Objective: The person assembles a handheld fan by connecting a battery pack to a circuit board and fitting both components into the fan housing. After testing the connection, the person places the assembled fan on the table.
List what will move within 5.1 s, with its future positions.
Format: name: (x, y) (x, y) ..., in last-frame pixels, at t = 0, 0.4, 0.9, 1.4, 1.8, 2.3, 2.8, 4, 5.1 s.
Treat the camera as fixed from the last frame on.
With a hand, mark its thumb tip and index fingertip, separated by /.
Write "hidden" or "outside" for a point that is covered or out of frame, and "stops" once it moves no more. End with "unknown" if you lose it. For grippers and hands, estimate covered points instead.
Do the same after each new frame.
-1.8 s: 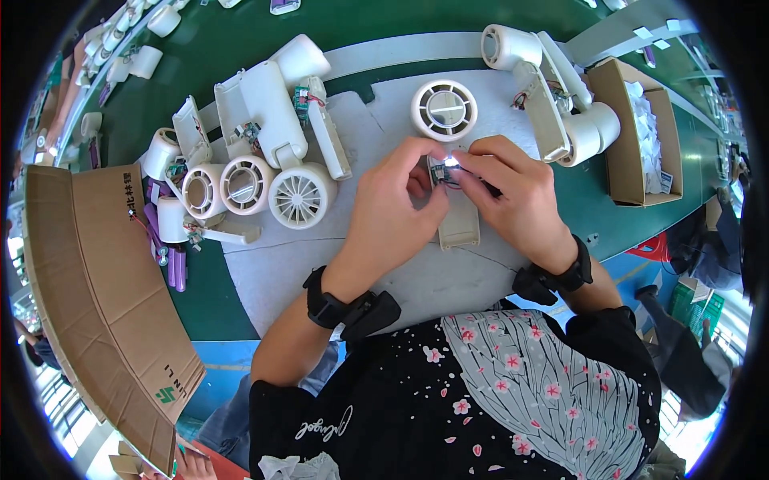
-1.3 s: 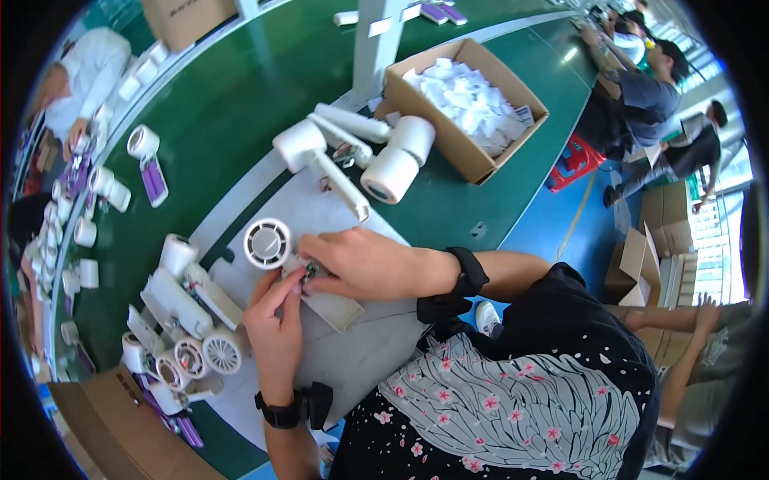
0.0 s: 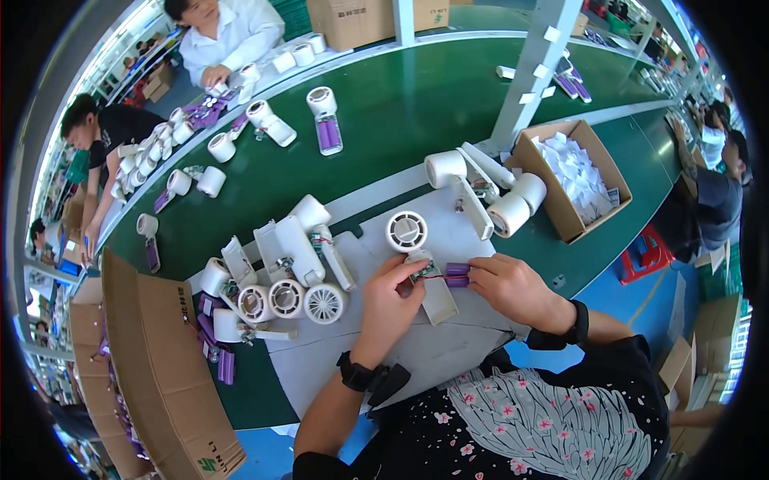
purple battery pack: (458, 275) (459, 279) (458, 280) (461, 279) (465, 268) (460, 269) (463, 285) (453, 314) (436, 309)
right hand: (475, 290)/(476, 278) (478, 294)/(483, 286) (478, 290)/(479, 285) (483, 286)/(483, 277) (479, 279)/(484, 269) (478, 280)/(480, 273) (598, 202)/(602, 189) (467, 341)/(437, 286) (454, 333)/(440, 309)

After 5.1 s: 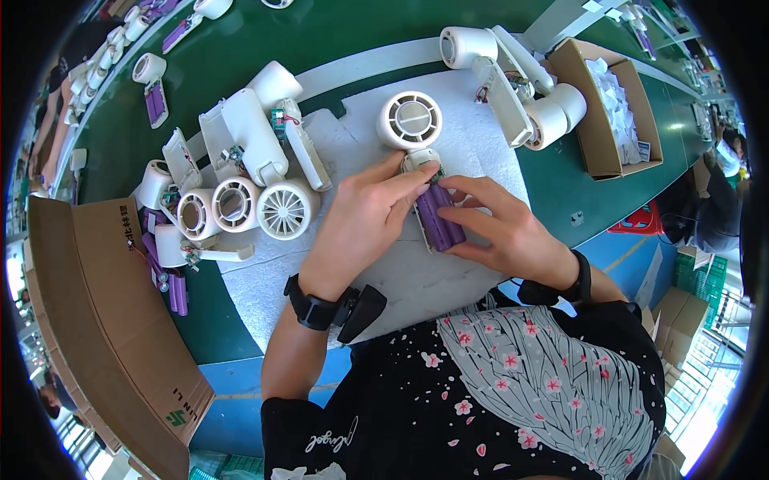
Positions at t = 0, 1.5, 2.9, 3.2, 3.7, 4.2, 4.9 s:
white handheld fan housing: (419, 156) (423, 162) (277, 4) stops
purple battery pack: (439, 216) (441, 256) (306, 22) stops
small green circuit board: (431, 175) (423, 198) hidden hidden hidden hidden hidden
white handheld fan housing: (191, 20) (191, 20) (191, 20) (191, 20) (191, 20) outside (271, 347)
white handheld fan housing: outside outside hidden outside outside outside (217, 333)
purple battery pack: (178, 294) (178, 294) (178, 294) (178, 294) (178, 294) (178, 294) (194, 306)
left hand: (417, 191)/(437, 161) (434, 223)/(436, 169) (403, 194)/(377, 132) (408, 199)/(390, 142) (401, 213)/(384, 160) (429, 236)/(424, 193) (189, 384)/(182, 376)
right hand: (456, 251)/(444, 217) (455, 266)/(433, 214) outside outside outside outside (263, 371)/(230, 350)

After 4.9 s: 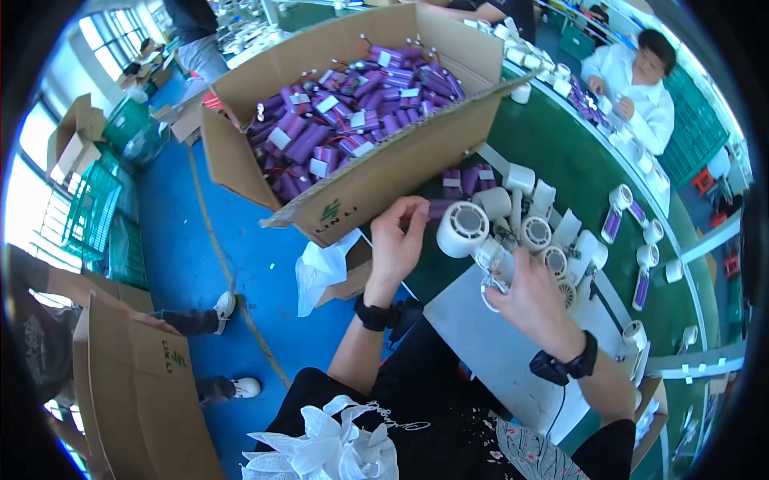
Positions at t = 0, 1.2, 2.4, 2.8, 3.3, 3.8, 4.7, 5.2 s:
white handheld fan housing: (494, 292) (601, 345) (602, 323) stops
white handheld fan housing: (478, 244) (507, 256) stops
purple battery pack: (437, 209) (469, 202) (600, 354) (598, 354) (589, 374) (575, 363) (590, 352) (586, 363)
small green circuit board: hidden hidden hidden hidden (591, 343) (596, 328) (600, 316) (599, 322)
left hand: (427, 216)/(428, 208) (475, 217)/(485, 214) (573, 360)/(584, 354) (583, 355)/(588, 345) (591, 354)/(599, 339) (585, 328)/(596, 330) (603, 324)/(605, 318) (601, 326)/(598, 327)
right hand: (491, 291)/(516, 264) (583, 373)/(607, 356) (589, 358)/(596, 359) (595, 351)/(604, 349) (592, 360)/(602, 355) (590, 349)/(601, 342) (613, 326)/(617, 321) (608, 338)/(611, 334)

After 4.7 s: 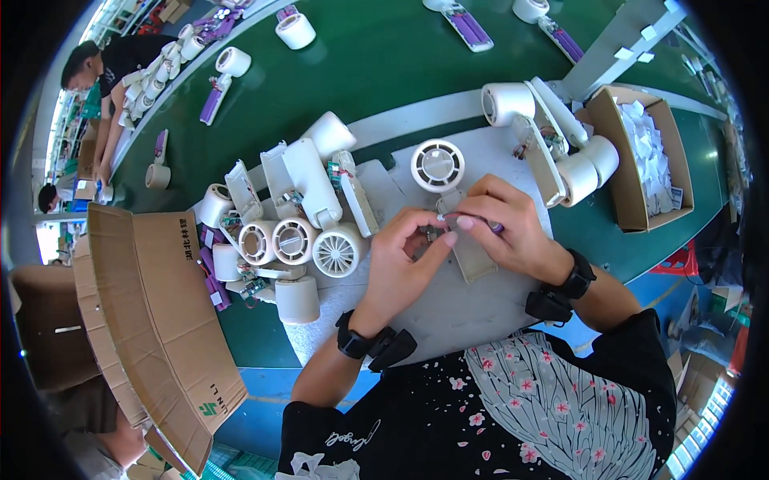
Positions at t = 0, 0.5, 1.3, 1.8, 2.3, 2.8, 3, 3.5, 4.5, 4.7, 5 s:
purple battery pack: (493, 226) (501, 255) (495, 236) (492, 235) (493, 236) (493, 234) (486, 232) (480, 243) (488, 237) (481, 226) (490, 245)
small green circuit board: (433, 230) (439, 237) (436, 234) (434, 224) (437, 225) (435, 224) (429, 223) (446, 233) (456, 226) (446, 221) (452, 238)
left hand: (448, 232)/(443, 220) (446, 240)/(449, 237) (445, 247)/(444, 220) (441, 241)/(434, 208) (440, 242)/(434, 212) (441, 239)/(431, 208) (435, 241)/(425, 208) (443, 254)/(442, 220) (448, 246)/(447, 225) (439, 241)/(439, 220) (447, 262)/(443, 241)
right hand: (462, 221)/(460, 209) (469, 247)/(467, 240) (471, 239)/(459, 229) (466, 237)/(456, 229) (466, 236)/(458, 230) (462, 233)/(456, 225) (455, 236)/(450, 228) (458, 246)/(452, 218) (465, 240)/(457, 214) (452, 230)/(446, 207) (465, 243)/(458, 225)

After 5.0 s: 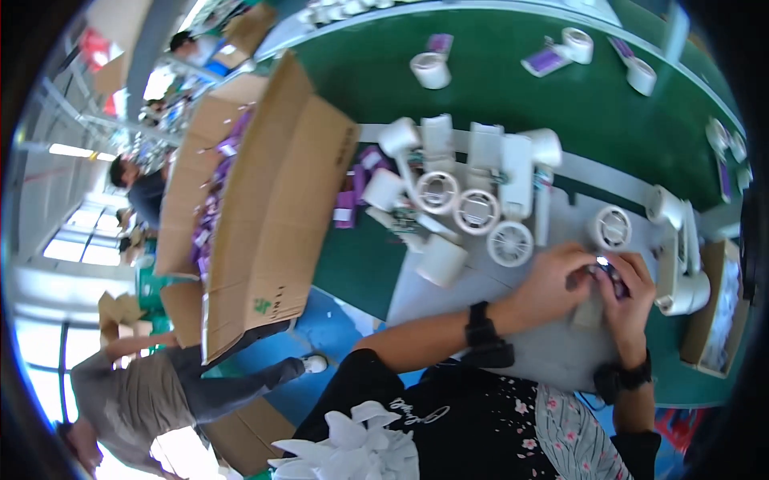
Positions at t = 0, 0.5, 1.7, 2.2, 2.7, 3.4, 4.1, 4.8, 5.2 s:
purple battery pack: (619, 286) (623, 285) (617, 281) (612, 291) (627, 295) (612, 321) (617, 307) (617, 309) (624, 296)
small green circuit board: (598, 265) (600, 273) (594, 259) (588, 272) (590, 284) (592, 301) (598, 293) (600, 293) (596, 272)
left hand: (586, 281)/(594, 263) (592, 287)/(605, 262) (586, 273)/(598, 244) (585, 280)/(595, 251) (591, 292)/(607, 286) (580, 305)/(598, 300) (587, 295)/(606, 282) (589, 296)/(608, 284) (585, 281)/(604, 267)
right hand: (602, 275)/(607, 258) (609, 279)/(616, 267) (601, 270)/(606, 259) (599, 278)/(605, 266) (609, 288)/(616, 282) (627, 333)/(632, 322) (627, 326)/(632, 319) (629, 324)/(631, 317) (683, 258)/(687, 250)

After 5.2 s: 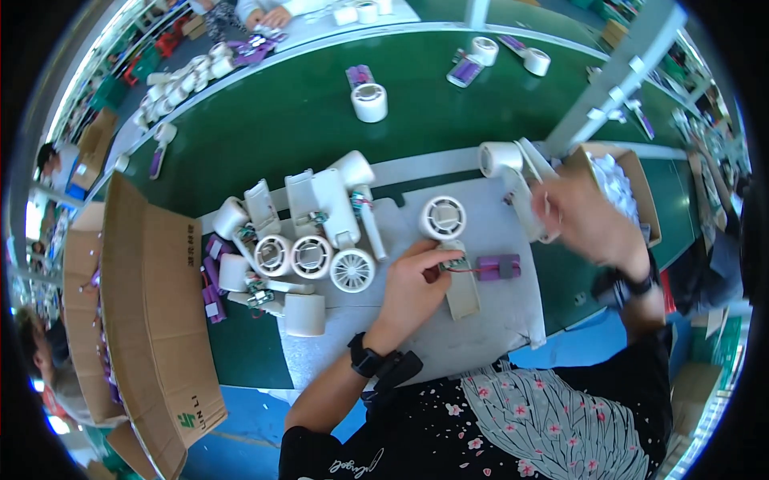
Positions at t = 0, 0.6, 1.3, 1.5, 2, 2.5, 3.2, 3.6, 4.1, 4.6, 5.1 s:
white handheld fan housing: (451, 245) (451, 245) (451, 245) (451, 245) (443, 245) (447, 246) (461, 245) (445, 165) (396, 69) stops
purple battery pack: (499, 266) (486, 262) (495, 289) (486, 299) (462, 299) (462, 293) (478, 295) (462, 195) (411, 83) stops
small green circuit board: (455, 262) (451, 252) (451, 257) (451, 257) (449, 260) (446, 261) (435, 287) hidden hidden hidden hidden
white handheld fan housing: (361, 194) (361, 194) (361, 194) (361, 194) (361, 194) (361, 194) (361, 194) (361, 194) (355, 210) (457, 222) (454, 236)
purple battery pack: (213, 305) (213, 305) (213, 305) (213, 305) (213, 305) (213, 305) (213, 305) (213, 305) (208, 292) (196, 294) (484, 257)
left hand: (448, 276)/(461, 253) (441, 264)/(451, 243) (446, 268)/(452, 247) (445, 268)/(452, 248) (442, 268)/(452, 249) (445, 281)/(452, 252) (442, 306)/(445, 270) (437, 325)/(440, 287) (199, 290)/(195, 283) (171, 318)/(180, 310) (454, 284)/(461, 266)
right hand: (544, 195)/(545, 185) (483, 277)/(468, 250) (506, 321)/(470, 267) (497, 325)/(470, 267) (469, 318)/(454, 279) (471, 313)/(459, 282) (468, 332)/(445, 296) (455, 252)/(436, 215) (360, 246)/(354, 200) (465, 267)/(446, 236) (454, 285)/(446, 254)

